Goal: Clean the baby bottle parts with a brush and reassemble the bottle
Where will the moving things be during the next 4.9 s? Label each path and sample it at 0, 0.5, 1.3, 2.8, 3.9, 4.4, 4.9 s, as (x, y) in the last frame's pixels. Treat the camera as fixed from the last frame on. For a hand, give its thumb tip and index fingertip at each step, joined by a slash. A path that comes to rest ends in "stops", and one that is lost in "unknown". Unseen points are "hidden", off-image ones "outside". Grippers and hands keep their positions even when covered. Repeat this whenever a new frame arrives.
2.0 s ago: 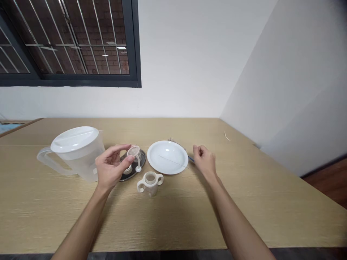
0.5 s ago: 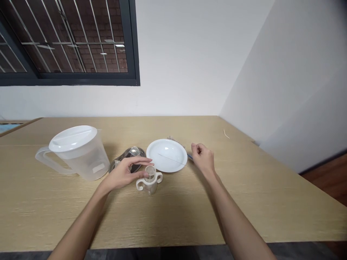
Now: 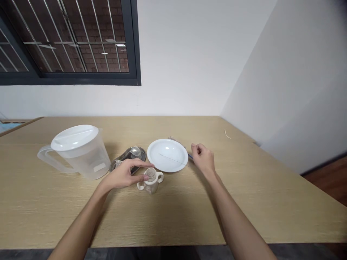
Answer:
white screw collar ring: (127, 165) (127, 165) (127, 164) (128, 161) (24, 146) (31, 146) (37, 145)
left hand: (148, 177)/(155, 166) (131, 151)/(133, 156) (130, 166)/(129, 156) (129, 164)/(131, 154) (105, 146)/(91, 136) (106, 147)/(93, 136) (108, 147)/(94, 136)
right hand: (193, 145)/(196, 154) (192, 145)/(195, 154) (192, 145)/(195, 155) (193, 145)/(196, 154) (117, 177)/(117, 168) unknown

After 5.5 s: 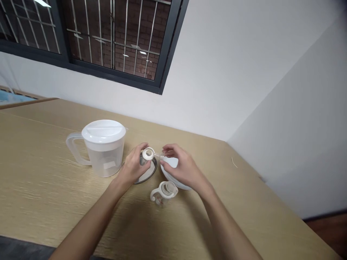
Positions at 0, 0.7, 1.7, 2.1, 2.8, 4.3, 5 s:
white screw collar ring: (148, 154) (152, 159) (156, 160) (157, 161) (156, 162) (158, 164) (156, 162)
left hand: (148, 159)/(148, 145) (152, 164)/(151, 147) (156, 165)/(153, 153) (156, 166)/(154, 154) (156, 167)/(153, 152) (159, 168)/(155, 157) (158, 167)/(152, 156)
right hand: (163, 161)/(164, 150) (156, 162)/(154, 154) (160, 164)/(161, 158) (158, 163)/(160, 158) (159, 163)/(160, 160) (160, 164)/(162, 161) (167, 157)/(170, 158)

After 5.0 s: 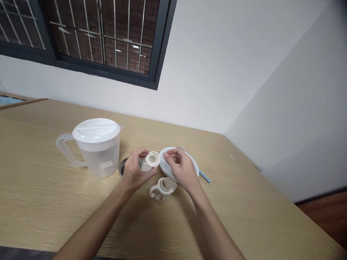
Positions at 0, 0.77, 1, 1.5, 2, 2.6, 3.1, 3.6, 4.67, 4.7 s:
white screw collar ring: (153, 159) (160, 160) (163, 162) (170, 178) (167, 183) (166, 185) (164, 185) (166, 185) (163, 187) (163, 187)
clear silicone nipple: (153, 158) (161, 160) (163, 161) (174, 176) (168, 179) (168, 181) hidden hidden hidden hidden
left hand: (155, 163)/(148, 153) (162, 171)/(148, 151) (164, 174)/(152, 151) (166, 206)/(165, 162) (166, 202)/(168, 167) (165, 202)/(168, 169) (164, 201)/(166, 173) (164, 204)/(165, 169) stops
right hand: (164, 154)/(167, 154) (168, 156)/(157, 160) (168, 157)/(162, 163) (174, 185)/(168, 174) (171, 187)/(161, 179) (179, 186)/(160, 190) (163, 189)/(165, 186) (159, 183)/(168, 175) (152, 176)/(173, 182) (153, 176)/(174, 181)

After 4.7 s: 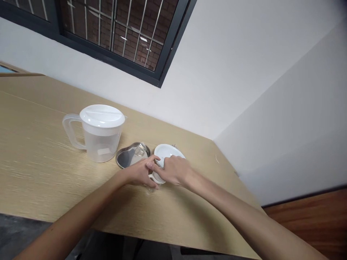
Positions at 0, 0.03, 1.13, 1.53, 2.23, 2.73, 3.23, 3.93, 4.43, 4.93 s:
clear dome bottle cap: (140, 152) (140, 152) (140, 152) (140, 152) (140, 152) (140, 152) (142, 149) (173, 164) (164, 168) (163, 168)
right hand: (151, 164)/(167, 172) (152, 164)/(168, 172) (160, 180)/(163, 173) (155, 171)/(163, 174) (164, 185)/(155, 170) (152, 147)/(153, 143) (139, 148)/(145, 145) (174, 173)/(169, 160) (165, 178)/(156, 166) (161, 180)/(162, 168)

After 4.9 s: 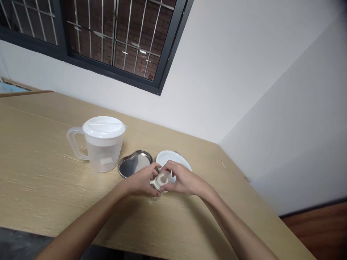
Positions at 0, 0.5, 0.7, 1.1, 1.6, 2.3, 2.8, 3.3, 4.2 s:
left hand: (160, 196)/(163, 172) (160, 195)/(164, 172) (161, 195)/(165, 173) (160, 194)/(160, 163) (149, 156)/(142, 167) (161, 171)/(159, 171) (154, 162)/(146, 170) (154, 162)/(149, 168) (159, 179)/(153, 175)
right hand: (162, 189)/(163, 176) (162, 190)/(161, 177) (161, 190)/(161, 176) (193, 150)/(185, 160) (206, 158)/(205, 156) (209, 164)/(211, 165) (213, 163)/(207, 169) (208, 163)/(207, 164) (209, 165)/(207, 172)

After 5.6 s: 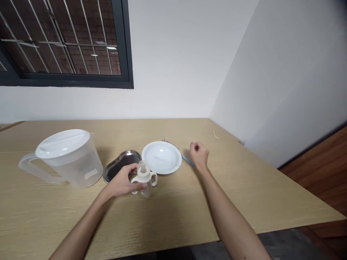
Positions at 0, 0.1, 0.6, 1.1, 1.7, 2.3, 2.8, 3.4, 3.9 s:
left hand: (145, 185)/(145, 173) (145, 183)/(146, 172) (145, 181)/(145, 172) (145, 178)/(145, 172) (146, 181)/(145, 172) (148, 190)/(148, 176) (148, 192)/(148, 175) (131, 158)/(129, 169) (131, 159)/(124, 171)
right hand: (193, 144)/(194, 150) (192, 144)/(194, 151) (192, 143)/(193, 151) (191, 143)/(191, 144) (191, 144)/(192, 144) (193, 144)/(193, 143) (193, 144)/(192, 146) (192, 145)/(191, 148) (188, 145)/(192, 152)

